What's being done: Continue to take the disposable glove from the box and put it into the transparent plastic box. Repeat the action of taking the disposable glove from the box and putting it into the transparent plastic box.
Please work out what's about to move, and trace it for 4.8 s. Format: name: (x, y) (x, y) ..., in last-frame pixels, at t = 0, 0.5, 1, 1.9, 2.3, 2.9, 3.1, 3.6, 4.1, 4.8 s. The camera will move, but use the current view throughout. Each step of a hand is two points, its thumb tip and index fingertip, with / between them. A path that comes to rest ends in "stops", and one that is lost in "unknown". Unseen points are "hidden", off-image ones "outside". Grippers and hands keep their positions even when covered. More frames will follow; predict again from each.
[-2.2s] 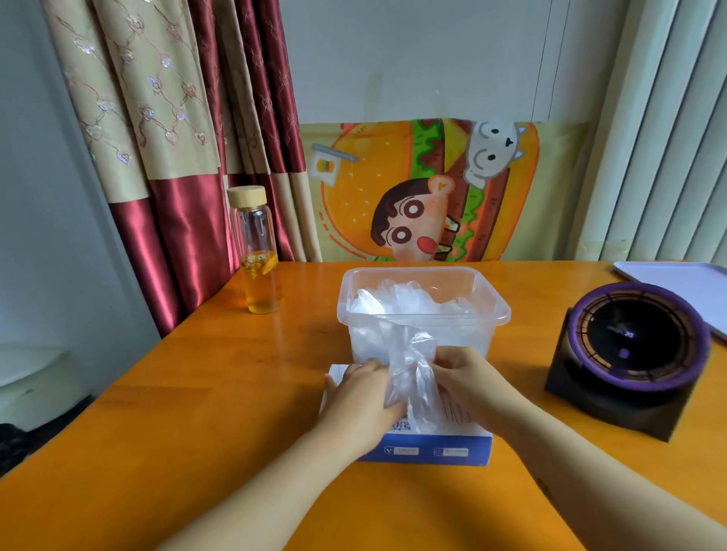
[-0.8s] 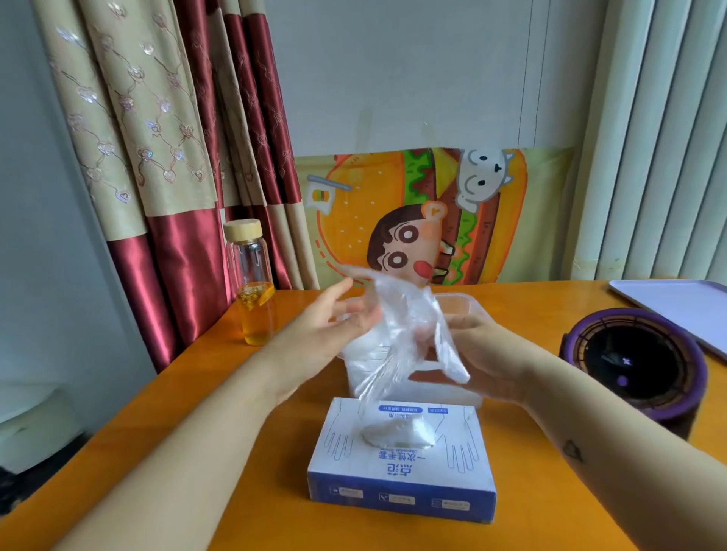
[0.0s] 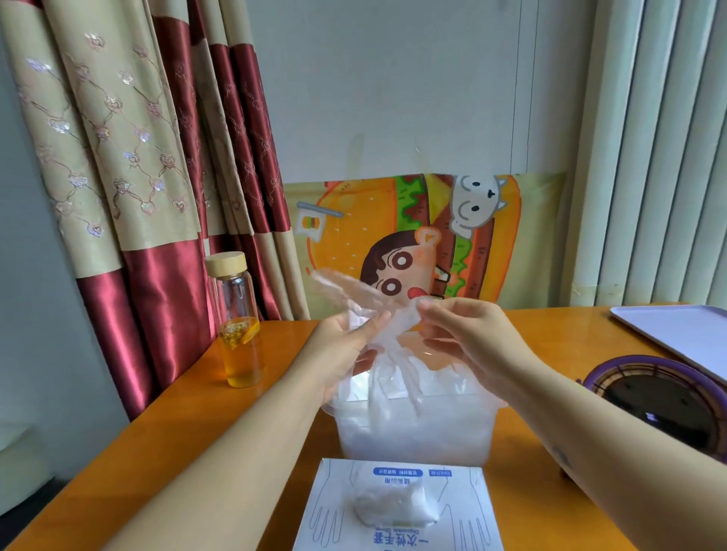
clear disposable glove: (384, 341) (390, 371) (402, 358) (393, 382) (410, 378) (387, 395) (399, 383) (400, 376) hidden hidden
left hand: (391, 308)/(386, 319) (359, 305)/(381, 301) (410, 315)/(399, 294) (369, 291)/(375, 279) (383, 400)/(393, 386) (409, 374)/(413, 365) (365, 407)/(355, 412) (377, 386)/(387, 373) (393, 547)/(404, 469) outside/(390, 449)
right hand: (414, 305)/(415, 316) (420, 273)/(428, 291) (414, 260)/(408, 290) (444, 369)/(433, 335) (452, 389)/(441, 357) (414, 406)/(411, 372) (421, 398)/(413, 367) (424, 391)/(422, 367) (392, 502)/(376, 470) (399, 491)/(387, 472)

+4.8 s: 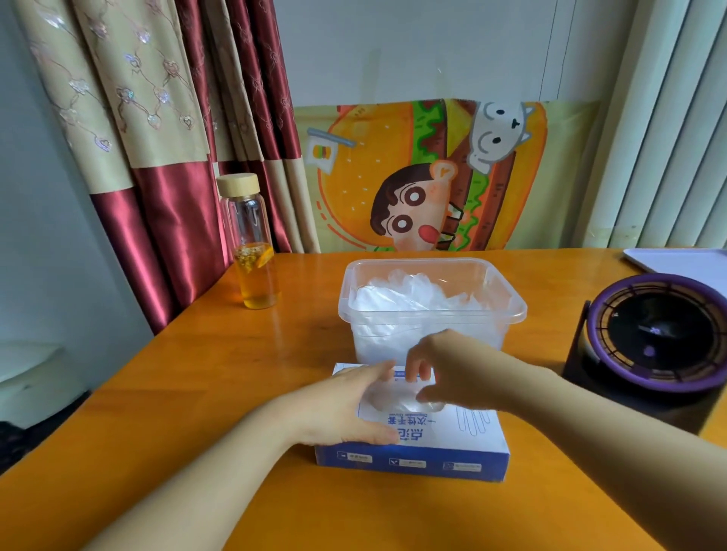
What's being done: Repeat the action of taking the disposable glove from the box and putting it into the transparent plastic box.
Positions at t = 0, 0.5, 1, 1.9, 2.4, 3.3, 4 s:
clear disposable glove: (398, 398) (388, 403) (386, 398) (422, 306) (393, 301) (406, 291) (423, 303)
left hand: (405, 434)/(403, 357) (407, 436)/(394, 339) (404, 436)/(390, 339) (412, 340)/(378, 277) (392, 241)/(386, 262) (399, 218)/(406, 201) (404, 321)/(398, 324)
right hand: (411, 389)/(400, 374) (400, 402)/(374, 399) (390, 400)/(370, 398) (448, 250)/(428, 260) (482, 203)/(473, 220) (443, 300)/(445, 273) (458, 322)/(464, 295)

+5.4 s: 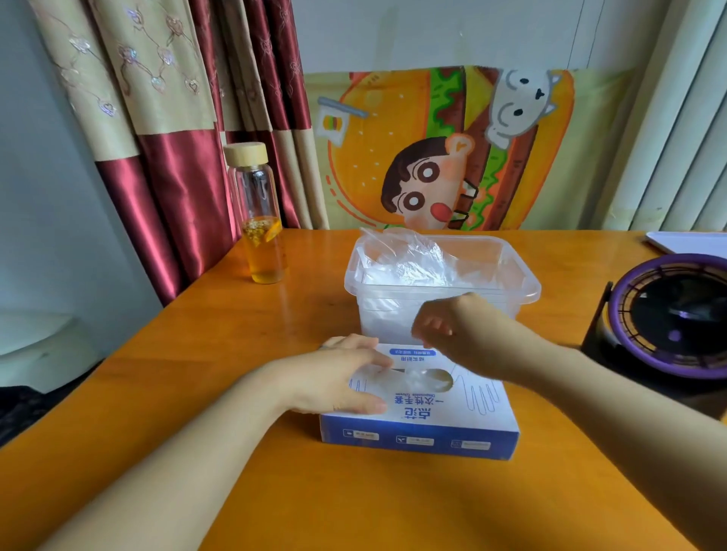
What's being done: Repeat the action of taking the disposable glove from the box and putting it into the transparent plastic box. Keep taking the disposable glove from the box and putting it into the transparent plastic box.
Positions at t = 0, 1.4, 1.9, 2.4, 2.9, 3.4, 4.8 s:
clear disposable glove: (400, 381) (397, 268) (420, 265) (427, 256) (432, 272) (429, 280) (406, 274)
right hand: (411, 326)/(409, 331) (455, 158)/(461, 166) (445, 196)/(464, 171) (459, 228)/(468, 210) (483, 279)/(461, 254) (467, 284)/(459, 251) (441, 283)/(428, 266)

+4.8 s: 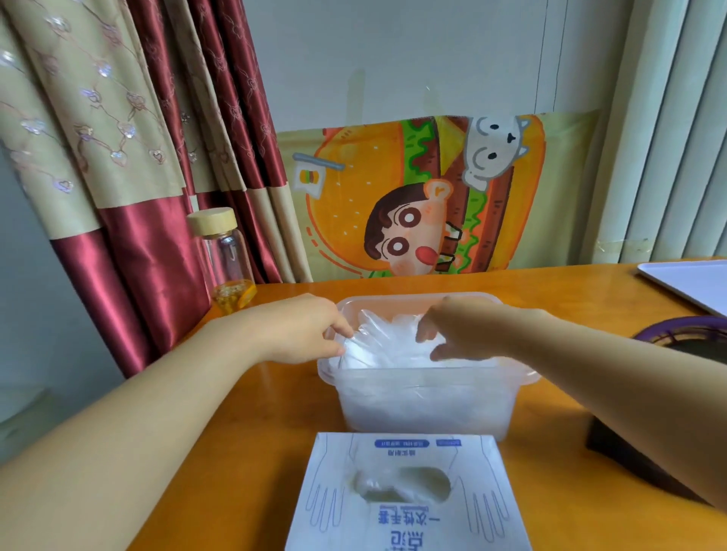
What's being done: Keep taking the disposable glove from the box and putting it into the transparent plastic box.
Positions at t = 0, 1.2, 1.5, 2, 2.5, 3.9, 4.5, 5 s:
clear disposable glove: (398, 485) (392, 458) (383, 390) (364, 393) (372, 330) (410, 345) (404, 343) (404, 343)
left hand: (346, 343)/(358, 329) (368, 538)/(375, 448) (378, 479)/(377, 394) (392, 320)/(396, 332) (399, 268)/(383, 275) (383, 380)/(385, 371) (394, 356)/(384, 356) (311, 325)/(323, 317)
right hand: (427, 353)/(412, 332) (381, 382)/(388, 388) (419, 300)/(419, 315) (431, 311)/(419, 323) (387, 353)/(370, 313) (464, 371)/(474, 376) (462, 366)/(443, 340) (411, 457)/(383, 450)

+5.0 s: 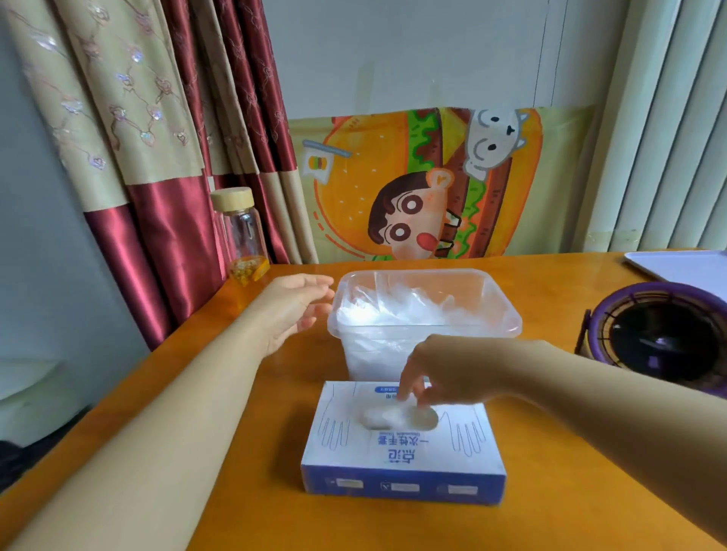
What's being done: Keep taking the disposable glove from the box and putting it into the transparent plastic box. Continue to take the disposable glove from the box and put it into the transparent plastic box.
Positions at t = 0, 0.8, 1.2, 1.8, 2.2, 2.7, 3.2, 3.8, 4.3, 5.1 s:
clear disposable glove: (392, 417) (373, 417) (387, 407) (397, 362) (414, 347) (438, 319) (449, 311) (441, 304) (406, 298) (399, 316)
clear disposable glove: hidden hidden hidden hidden (377, 408) (385, 430) (395, 447) (384, 406) stops
left hand: (326, 286)/(336, 280) (363, 443)/(370, 418) (368, 447)/(367, 383) (385, 424)/(388, 365) (410, 360)/(390, 308) (387, 380)/(423, 365) (428, 420)/(414, 417) (422, 279)/(382, 227) (395, 238)/(390, 254) (369, 217)/(375, 204)
right hand: (410, 394)/(386, 391) (373, 420)/(355, 419) (377, 370)/(371, 373) (407, 306)/(396, 305) (416, 320)/(402, 339) (470, 300)/(446, 309) (494, 290)/(472, 295) (453, 300)/(433, 293) (474, 215)/(456, 240) (458, 303)/(442, 269)

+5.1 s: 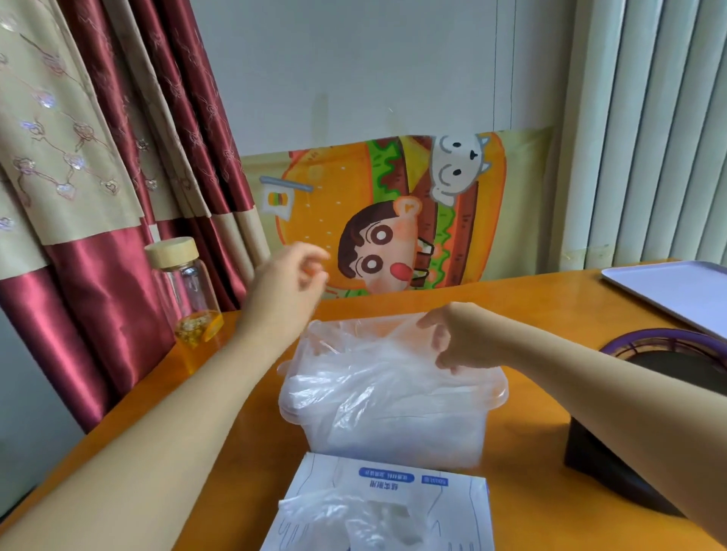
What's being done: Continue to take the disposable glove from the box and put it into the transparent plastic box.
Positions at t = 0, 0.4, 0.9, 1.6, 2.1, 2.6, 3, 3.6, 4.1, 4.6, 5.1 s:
clear disposable glove: (369, 381) (393, 370) (383, 375) (383, 388) hidden hidden hidden hidden hidden hidden hidden
clear disposable glove: (352, 523) (352, 523) (352, 523) (352, 523) (352, 442) (347, 352) (362, 338) (394, 359) (393, 367) (392, 371) (389, 376)
left hand: (323, 271)/(329, 255) (343, 389)/(383, 372) (381, 396)/(364, 385) (355, 421)/(369, 393) (362, 443)/(371, 420) (324, 333)/(335, 355) (292, 321)/(304, 320) (398, 324)/(396, 282) (375, 390)/(361, 405) (379, 419)/(389, 404) (358, 414)/(352, 415)
right hand: (435, 360)/(414, 318) (443, 393)/(426, 353) (438, 414)/(449, 412) outside/(364, 482) (379, 375)/(386, 392) (409, 289)/(417, 270) (419, 347)/(409, 297) (405, 324)/(401, 322) (455, 395)/(438, 363) (422, 417)/(402, 369) (427, 398)/(417, 378)

